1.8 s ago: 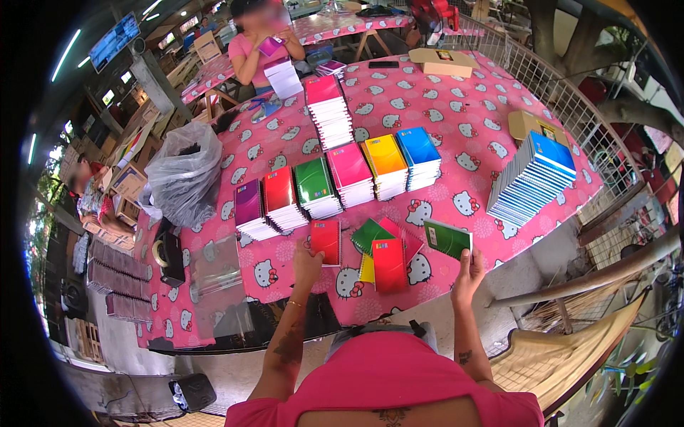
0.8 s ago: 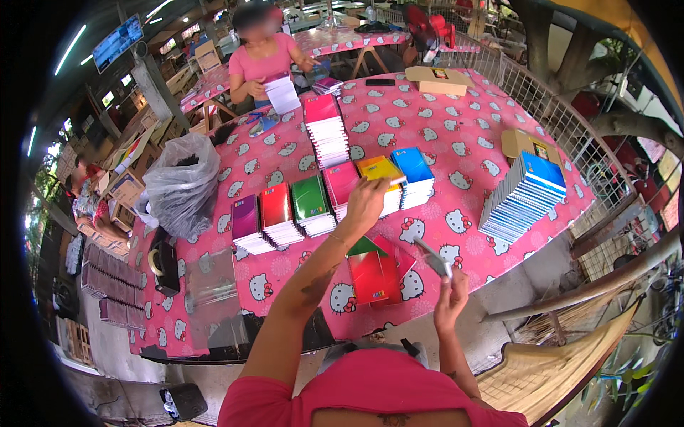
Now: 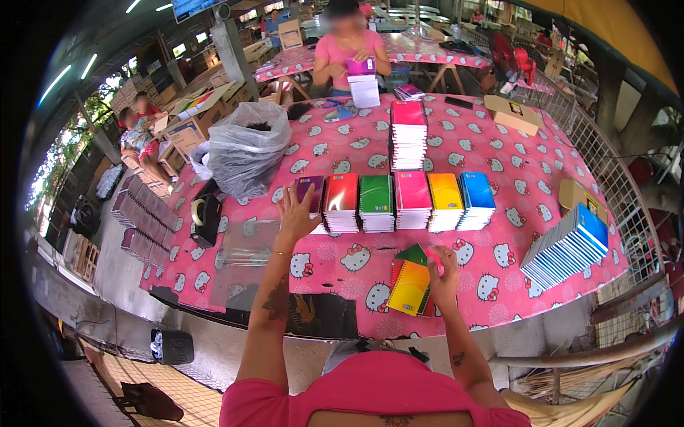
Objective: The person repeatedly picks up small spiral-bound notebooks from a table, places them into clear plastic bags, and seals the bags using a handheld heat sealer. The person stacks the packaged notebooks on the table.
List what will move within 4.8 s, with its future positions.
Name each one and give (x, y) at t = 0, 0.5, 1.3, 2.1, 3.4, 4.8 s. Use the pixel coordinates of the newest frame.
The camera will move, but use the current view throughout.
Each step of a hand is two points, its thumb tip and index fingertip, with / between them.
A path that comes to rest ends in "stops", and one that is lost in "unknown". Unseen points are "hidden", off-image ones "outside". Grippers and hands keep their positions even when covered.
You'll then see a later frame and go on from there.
purple spiral notebook: (309, 194) (316, 177) (380, 290) hidden hidden hidden
bundle of assorted spiral notebooks: (415, 281) (415, 281) (392, 287) (255, 264) (261, 271) (252, 273)
left hand: (322, 215)/(313, 184) (320, 190)/(307, 173) (380, 281)/(377, 268) (249, 284)/(239, 252) (258, 291)/(252, 257) (246, 286)/(233, 243)
right hand: (431, 260)/(432, 249) (427, 281)/(451, 262) (394, 285)/(401, 277) (256, 271)/(266, 242) (250, 288)/(265, 256) (258, 289)/(270, 262)

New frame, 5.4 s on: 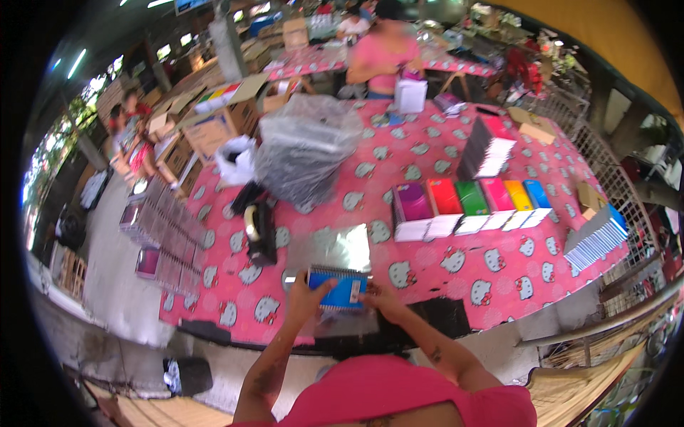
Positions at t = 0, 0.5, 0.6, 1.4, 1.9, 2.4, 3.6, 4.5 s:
bundle of assorted spiral notebooks: (338, 289) (332, 275) stops
clear plastic wrapper: (331, 272) (331, 272) (331, 272) (318, 290) (317, 285) (318, 284) (317, 271) (322, 267)
left hand: (335, 284)/(316, 275) (328, 266)/(307, 277) (328, 263)/(307, 274) (311, 323)/(308, 320) (309, 323)/(310, 317) (312, 322)/(313, 314) (323, 241)/(320, 239) (327, 237)/(327, 230)
right hand: (357, 298)/(359, 281) (349, 272)/(358, 272) (351, 272)/(357, 273) (361, 326)/(358, 321) (357, 320)/(354, 313) (355, 318)/(355, 313) (322, 302)/(322, 280) (327, 302)/(323, 281)

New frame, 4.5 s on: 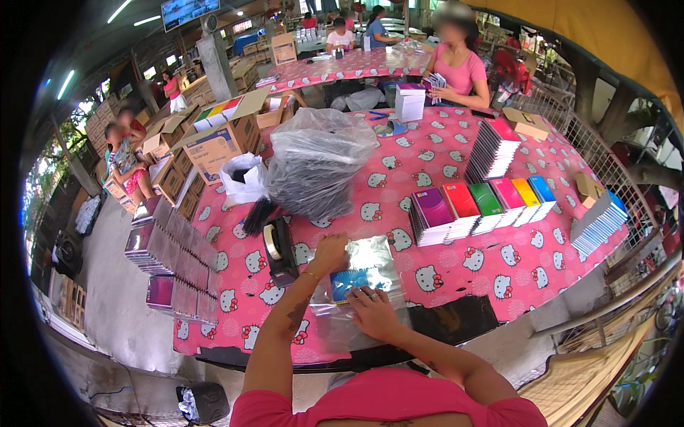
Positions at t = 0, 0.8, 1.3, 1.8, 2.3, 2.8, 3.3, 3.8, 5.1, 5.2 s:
left hand: (346, 250)/(345, 243) (347, 286)/(350, 282) (354, 294)/(355, 286) (351, 277)/(351, 268) (289, 285)/(278, 275) (279, 284)/(280, 285) (356, 283)/(347, 290) (371, 305)/(367, 290) (273, 265)/(275, 267) (273, 266)/(275, 268)
right hand: (357, 316)/(351, 295) (352, 316)/(349, 296) (352, 317)/(350, 295) (368, 302)/(362, 286) (370, 304)/(365, 288) (369, 304)/(365, 289) (370, 301)/(365, 290) (348, 267)/(348, 260) (358, 285)/(351, 274) (353, 287)/(346, 274)

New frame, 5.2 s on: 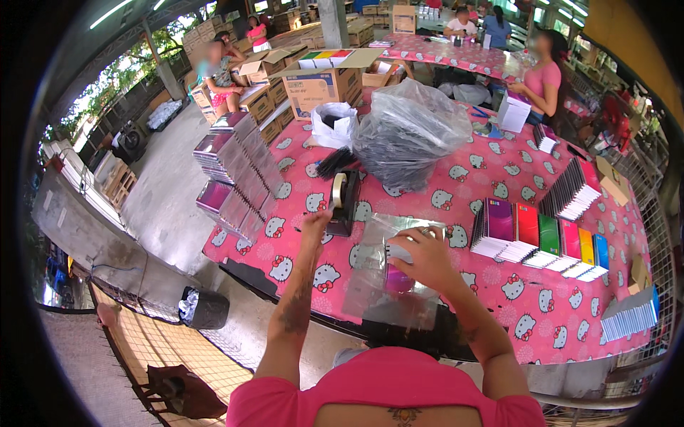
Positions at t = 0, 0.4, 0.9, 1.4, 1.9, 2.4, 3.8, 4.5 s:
left hand: (329, 212)/(330, 215) (326, 223)/(324, 228) (346, 235)/(348, 230) (387, 244)/(394, 239) (403, 247)/(410, 240) (400, 245)/(396, 225) (393, 249)/(399, 236) (400, 250)/(394, 243)
right hand: (395, 260)/(394, 245) (389, 261)/(390, 243) (383, 263)/(387, 245) (414, 235)/(419, 222) (409, 279)/(407, 258) (408, 232)/(408, 221) (407, 258)/(406, 234) (408, 255)/(410, 235)

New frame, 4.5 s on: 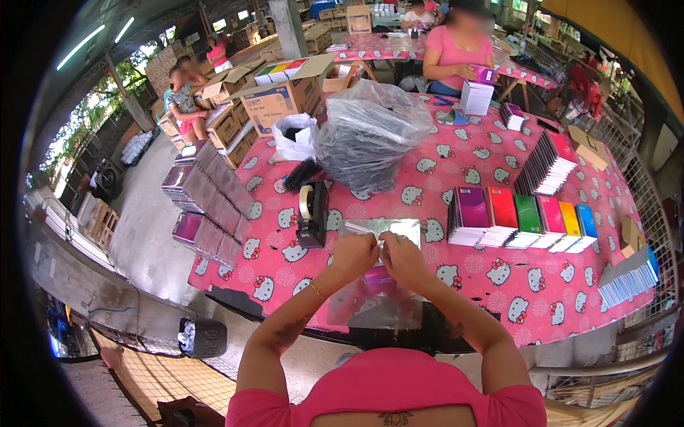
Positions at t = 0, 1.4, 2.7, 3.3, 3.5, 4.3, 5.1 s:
bundle of assorted spiral notebooks: (379, 270) (378, 265) (395, 272) stops
clear plastic wrapper: (379, 266) (378, 263) (396, 269) (394, 273) (391, 276) (391, 279) (393, 274)
left hand: (376, 250)/(370, 243) (370, 243)/(367, 233) (380, 265)/(376, 248) (301, 227)/(304, 228) (301, 234)/(301, 237) (350, 256)/(355, 249) (390, 258)/(397, 247)
right hand: (384, 254)/(383, 234) (384, 249)/(390, 229) (392, 272)/(399, 247) (382, 272)/(382, 252) (379, 273)/(380, 259) (377, 279)/(381, 261) (395, 293)/(390, 271)

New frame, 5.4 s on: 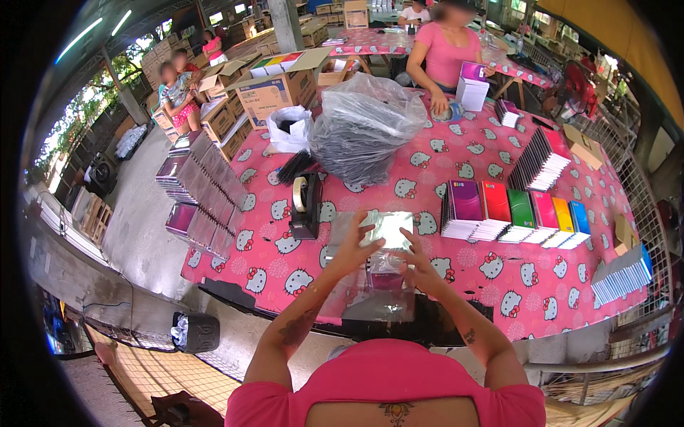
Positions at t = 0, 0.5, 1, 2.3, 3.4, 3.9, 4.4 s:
bundle of assorted spiral notebooks: (386, 268) (383, 269) (379, 273) (384, 270) (378, 265) (171, 215) (200, 215)
clear plastic wrapper: (386, 266) (383, 267) (379, 271) (384, 270) (378, 265) (171, 215) (200, 215)
left hand: (386, 251)/(373, 212) (375, 264)/(374, 235) (381, 265)/(382, 252) (297, 230)/(295, 233) (369, 284)/(355, 252) (167, 213)/(170, 229) (166, 212)/(158, 210)
right hand: (397, 264)/(394, 242) (389, 265)/(385, 248) (391, 273)/(389, 264) (392, 260)/(397, 246) (384, 281)/(395, 242) (391, 271)/(396, 255) (488, 269)/(501, 255)

